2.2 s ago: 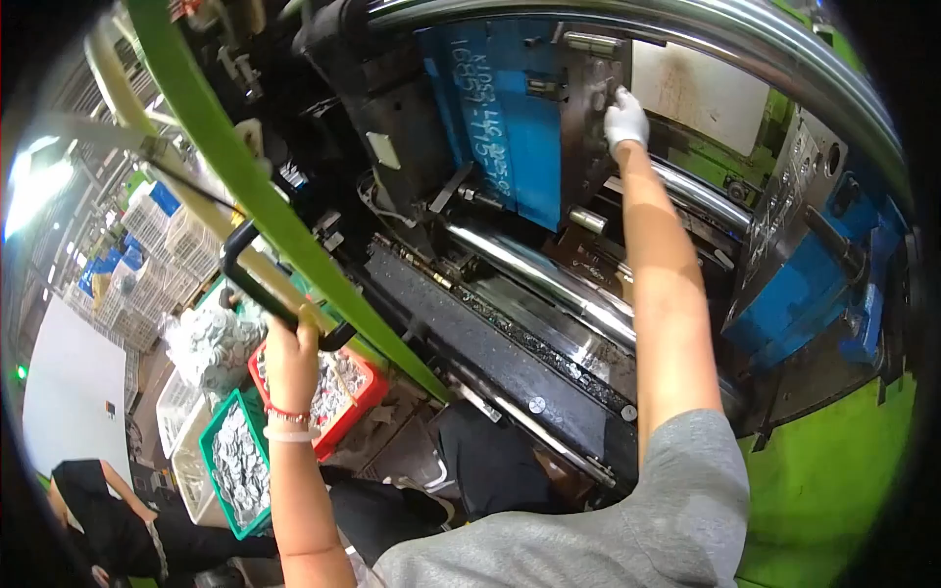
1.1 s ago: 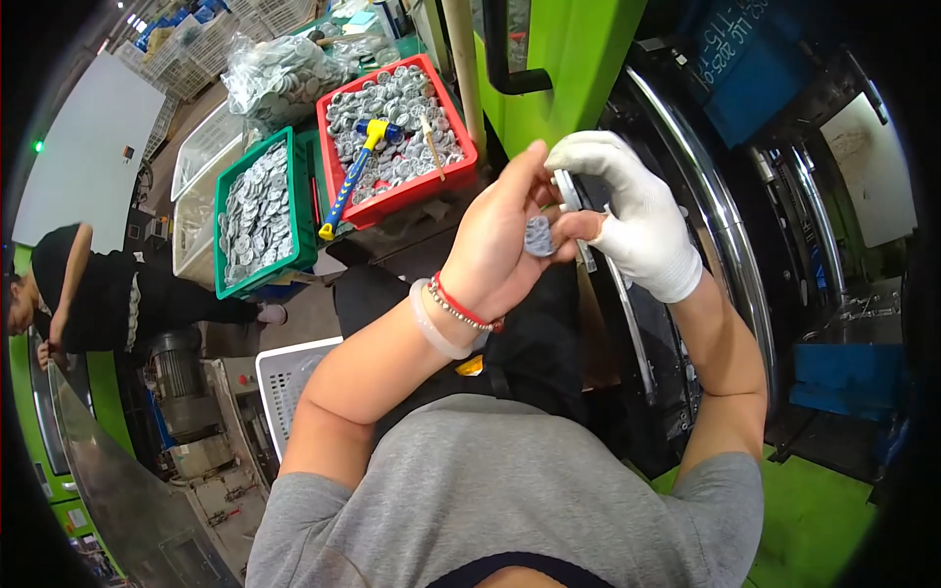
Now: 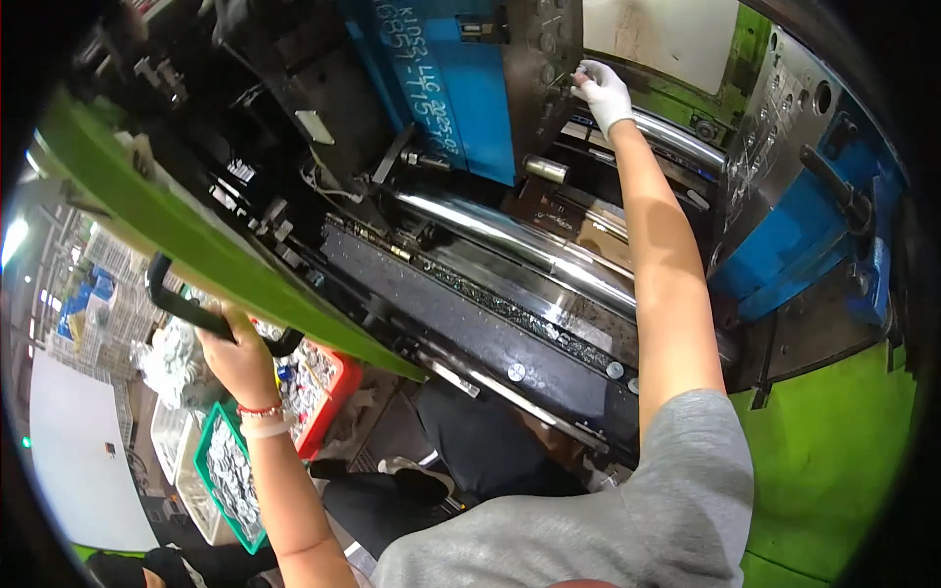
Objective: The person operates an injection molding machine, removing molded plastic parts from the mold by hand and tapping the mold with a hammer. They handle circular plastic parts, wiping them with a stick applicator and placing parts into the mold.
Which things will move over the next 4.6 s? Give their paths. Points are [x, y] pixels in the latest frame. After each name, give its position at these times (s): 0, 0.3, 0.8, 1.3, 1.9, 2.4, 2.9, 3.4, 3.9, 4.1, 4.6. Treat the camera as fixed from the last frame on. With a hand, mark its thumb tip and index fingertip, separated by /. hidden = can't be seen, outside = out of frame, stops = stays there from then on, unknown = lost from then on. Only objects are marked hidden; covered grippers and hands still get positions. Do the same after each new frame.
gray perforated disc: [578, 79] [569, 65] [571, 65] [566, 62] [560, 69] hidden hidden hidden hidden hidden hidden
gray perforated disc: hidden hidden hidden hidden hidden hidden hidden hidden [288, 474] [317, 462] [361, 389]
gray perforated disc: hidden hidden hidden hidden hidden hidden hidden hidden [275, 486] [302, 484] [365, 461]
left hand: [228, 305]/[223, 305] [229, 311]/[226, 314] [228, 313]/[223, 312] [229, 313]/[226, 316] [231, 317]/[229, 322] [308, 401]/[315, 410] [246, 393]/[251, 387] [252, 495]/[248, 497] [276, 483]/[289, 470] [296, 478]/[315, 462] [350, 443]/[372, 441]
right hand: [576, 73]/[580, 62] [572, 67]/[578, 55] [569, 65]/[575, 53] [569, 64]/[573, 51] [563, 71]/[564, 62] [639, 98]/[626, 68] [411, 267]/[392, 250] [461, 310]/[443, 290] [306, 474]/[300, 447] [321, 463]/[329, 449] [371, 414]/[357, 356]

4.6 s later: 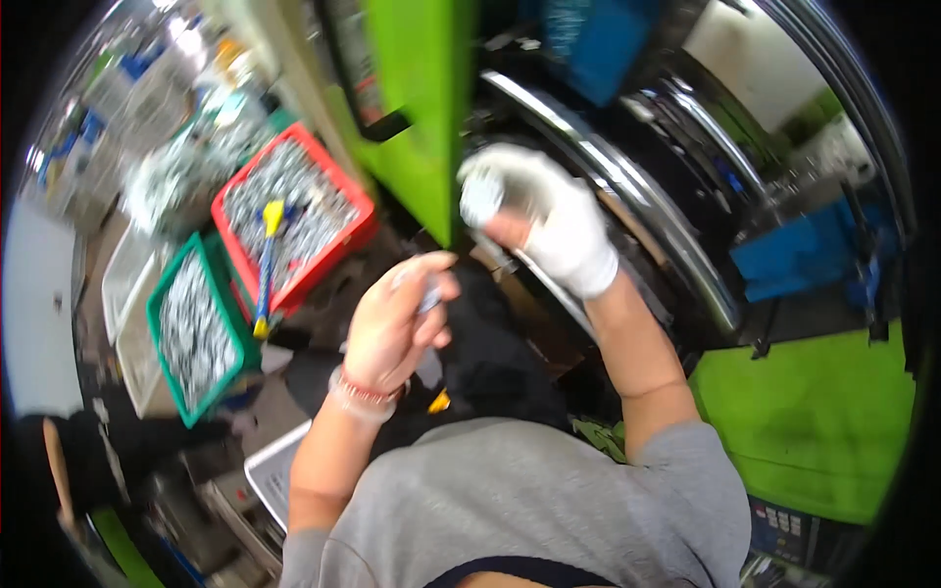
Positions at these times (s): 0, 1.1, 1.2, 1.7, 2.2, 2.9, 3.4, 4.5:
gray perforated disc: [481, 197] [654, 73] [656, 72] [653, 73] [657, 76] [658, 75] hidden hidden
gray perforated disc: [428, 293] [404, 310] [404, 310] [393, 328] [377, 342] [363, 346] hidden [446, 212]
left hand: [419, 266]/[444, 271] [397, 289]/[410, 291] [399, 288]/[412, 291] [379, 304]/[392, 305] [361, 332]/[374, 330] [355, 335]/[365, 332] [384, 322]/[391, 313] [417, 211]/[442, 201]
right hand: [491, 223]/[484, 165] [650, 77]/[663, 69] [651, 75]/[661, 69] [654, 78]/[650, 72] [657, 76]/[659, 72] [658, 76]/[660, 72] [657, 75]/[656, 60] [472, 257]/[432, 174]

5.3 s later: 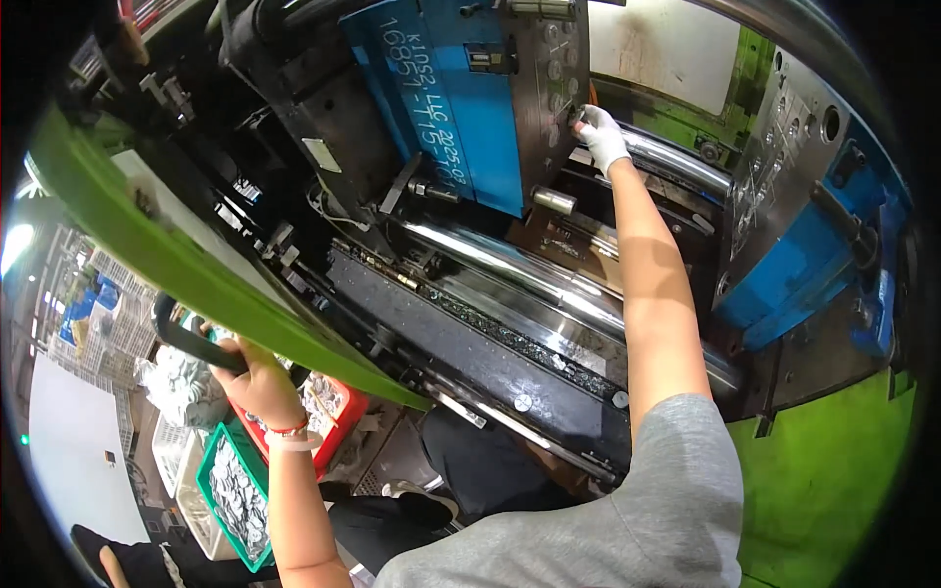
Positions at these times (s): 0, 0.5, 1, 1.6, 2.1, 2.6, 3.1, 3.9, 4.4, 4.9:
blue and yellow mallet: [281, 444] [281, 444] [281, 444] [281, 444] [268, 432] [569, 310] [678, 133] [629, 128] [660, 160] [658, 186]
green sliding machine door with black handle: [206, 287] [209, 288] [235, 285] [245, 322] [245, 322] [245, 322] [212, 266] stops
left hand: [240, 335]/[241, 341] [237, 335]/[236, 336] [261, 335]/[245, 333] [309, 431]/[299, 437] [298, 459]/[298, 462] [407, 536]/[369, 502] [210, 298]/[223, 300] [202, 306]/[215, 311] stops
right hand: [573, 123]/[582, 107] [571, 121]/[574, 109] [573, 121]/[569, 115] [544, 198]/[538, 174] [370, 487]/[365, 468] [519, 385]/[501, 379] [654, 147]/[607, 154] [619, 145]/[579, 161] [640, 170]/[595, 176] [631, 193]/[584, 195]

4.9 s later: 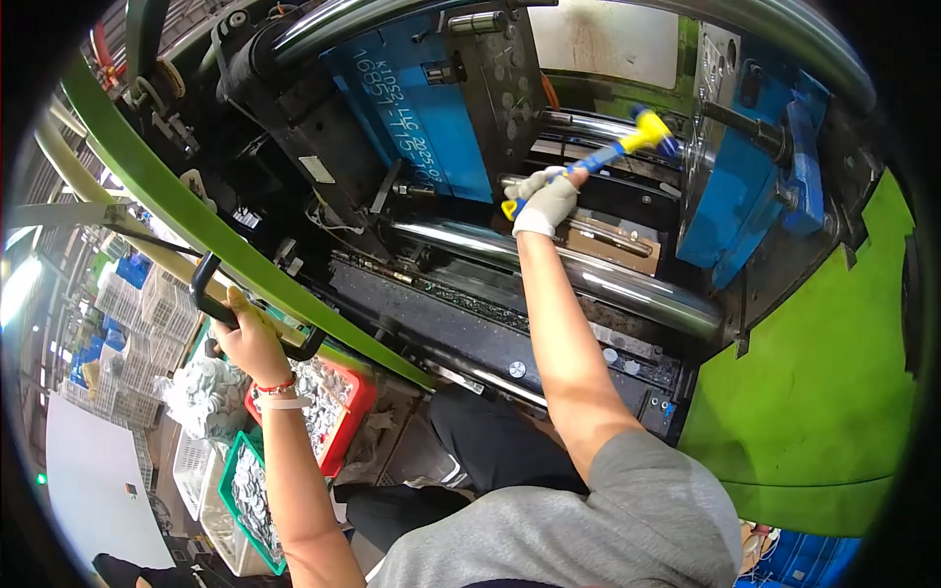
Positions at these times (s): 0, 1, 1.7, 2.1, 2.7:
blue and yellow mallet: [604, 156] [608, 192] hidden hidden [592, 121]
green sliding machine door with black handle: [235, 257] [248, 253] [258, 275] [279, 239] [271, 228]
left hand: [233, 291]/[242, 297] [238, 284]/[248, 297] [268, 269]/[251, 277] [300, 275]/[275, 267] [291, 290]/[285, 284]
right hand: [582, 166]/[542, 175] [588, 195]/[556, 197] [431, 194]/[422, 191] [560, 144]/[556, 150] [592, 162]/[569, 158]

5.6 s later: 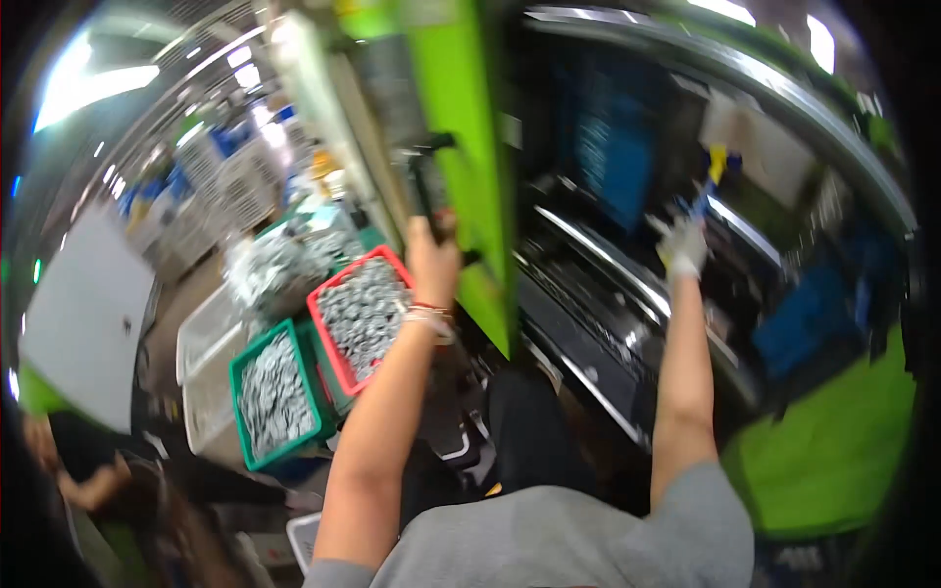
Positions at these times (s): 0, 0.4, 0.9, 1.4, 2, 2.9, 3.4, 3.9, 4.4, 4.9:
blue and yellow mallet: [704, 196] [774, 213] [769, 216] [739, 213] outside [482, 492] [390, 586] [341, 364] [323, 374] [139, 540]
green sliding machine door with black handle: [448, 169] [401, 149] [391, 157] [403, 156] [457, 132] [669, 405] [364, 369] stops
left hand: [447, 225]/[437, 223] [442, 217]/[434, 234] [438, 217]/[431, 232] [440, 221]/[430, 234] [477, 223]/[466, 215] [682, 500]/[701, 452] [580, 479]/[587, 459] [416, 461]/[412, 456] [397, 433]/[398, 434] [393, 422]/[394, 423]
right hand: [687, 213]/[666, 207] [734, 223]/[712, 223] [712, 212]/[689, 210] [695, 215]/[677, 221] [631, 337]/[586, 349] outside [500, 503]/[468, 512] [393, 343]/[394, 346] [390, 352]/[392, 337] [346, 525]/[327, 512]

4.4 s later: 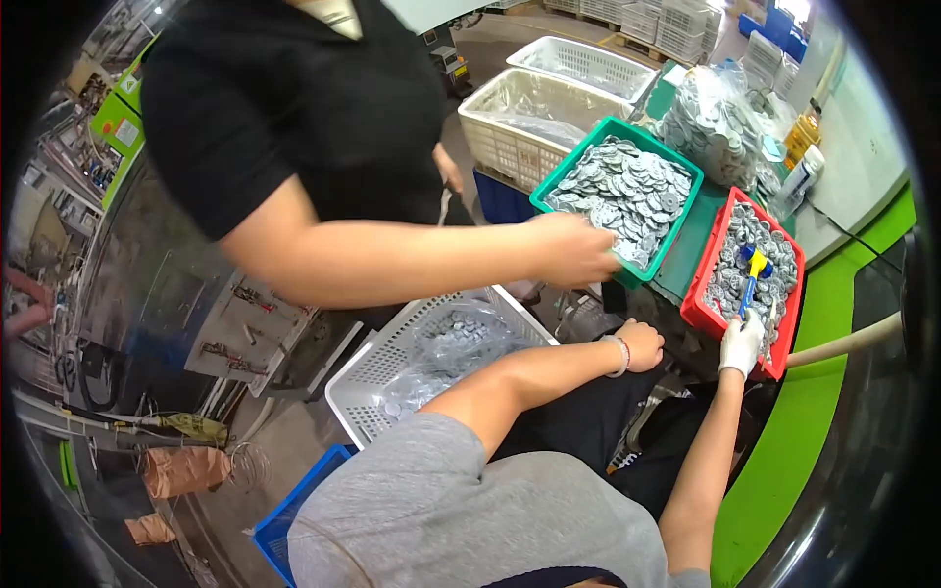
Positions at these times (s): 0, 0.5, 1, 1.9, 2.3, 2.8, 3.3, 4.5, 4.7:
blue and yellow mallet: [750, 290] [323, 106] stops
left hand: [658, 353]/[653, 351] [656, 335]/[650, 333] [650, 347]/[641, 340] [624, 354]/[624, 344] [614, 342]/[613, 336] [629, 338]/[626, 335] [647, 343]/[644, 341] [648, 316]/[642, 311] [644, 326]/[637, 322]
right hand: [740, 319]/[750, 313] [585, 381]/[593, 353] [585, 403]/[578, 353] [587, 403]/[583, 351] [594, 407]/[585, 358] [607, 397]/[600, 347] [604, 383]/[594, 345] [596, 409]/[586, 359] [572, 437]/[560, 378]

